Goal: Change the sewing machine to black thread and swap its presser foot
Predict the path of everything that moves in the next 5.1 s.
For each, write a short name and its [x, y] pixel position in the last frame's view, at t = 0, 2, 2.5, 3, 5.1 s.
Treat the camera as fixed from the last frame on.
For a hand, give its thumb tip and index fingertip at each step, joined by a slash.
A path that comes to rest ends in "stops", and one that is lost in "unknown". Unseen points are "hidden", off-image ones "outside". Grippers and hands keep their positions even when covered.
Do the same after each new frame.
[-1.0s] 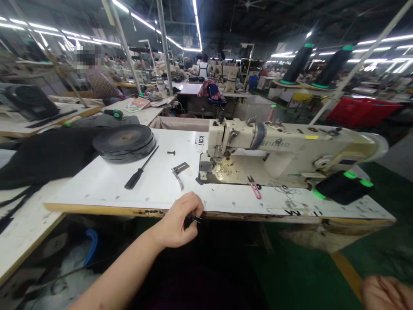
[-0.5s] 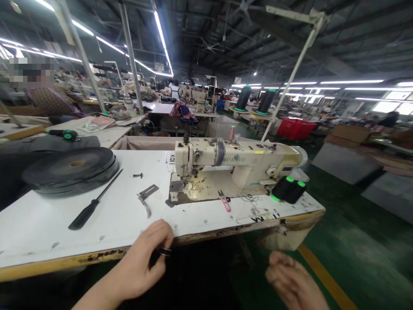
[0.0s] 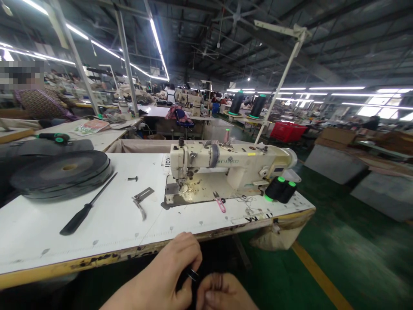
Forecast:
small metal bobbin: [193, 276] [182, 264] [181, 265] [158, 249] [172, 247]
bundle of loose black thread: [217, 282] [225, 277] [238, 253] hidden [340, 257]
left hand: [180, 280]/[190, 272] [172, 274]/[180, 263] [172, 275]/[181, 264] [154, 258]/[159, 250] [166, 255]/[172, 247]
right hand: [215, 286]/[206, 289] [216, 277]/[209, 279] [238, 252]/[228, 242] [329, 249]/[335, 246] [327, 254]/[333, 249]

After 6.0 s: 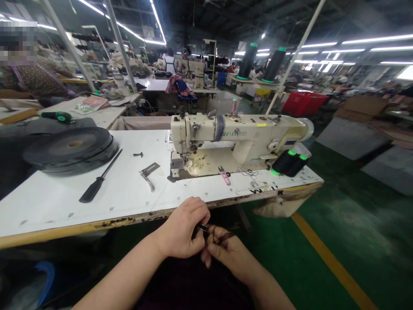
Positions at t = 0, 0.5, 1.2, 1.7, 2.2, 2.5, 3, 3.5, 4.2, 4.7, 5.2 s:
small metal bobbin: [203, 227] [196, 220] [198, 224] [183, 213] [183, 216] [197, 220] [183, 216] [190, 223] [189, 220] [200, 226] [197, 222]
bundle of loose black thread: [223, 237] [281, 214] [251, 222] [346, 223] [305, 217] [286, 214] [337, 215] [252, 229] [258, 223] [221, 231] [294, 214]
left hand: [195, 232]/[202, 226] [188, 226]/[195, 219] [192, 231]/[198, 223] [177, 219]/[181, 213] [177, 221]/[182, 215] [189, 226]/[196, 220] [177, 220]/[182, 214] [183, 229]/[189, 222] [182, 228]/[189, 221] [193, 232]/[199, 225] [191, 229]/[197, 222]
right hand: [208, 241]/[199, 237] [279, 210]/[271, 203] [251, 216]/[238, 205] [340, 222]/[354, 215] [300, 218]/[306, 218] [267, 211]/[256, 203] [333, 219]/[355, 215] [238, 231]/[234, 229] [243, 224]/[240, 225] [211, 233]/[202, 219] [275, 210]/[268, 201]

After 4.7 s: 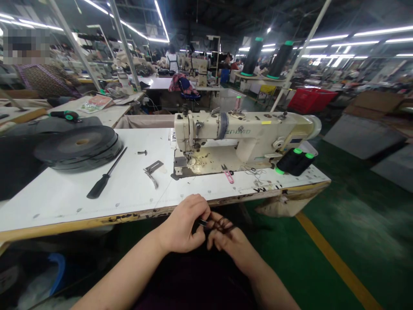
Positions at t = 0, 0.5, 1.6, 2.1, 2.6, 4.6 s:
small metal bobbin: [203, 223] [200, 219] [191, 217] [202, 223] [195, 202] [201, 183]
bundle of loose black thread: [224, 228] [299, 213] [280, 213] [230, 229] [342, 232] [193, 220]
left hand: [196, 229]/[202, 222] [194, 226]/[200, 219] [186, 223]/[192, 216] [195, 228]/[201, 221] [192, 206]/[194, 202] [196, 221]/[201, 222]
right hand: [214, 230]/[205, 217] [279, 209]/[272, 200] [277, 214]/[276, 212] [217, 226]/[210, 225] [312, 223]/[301, 219] [228, 206]/[227, 202]

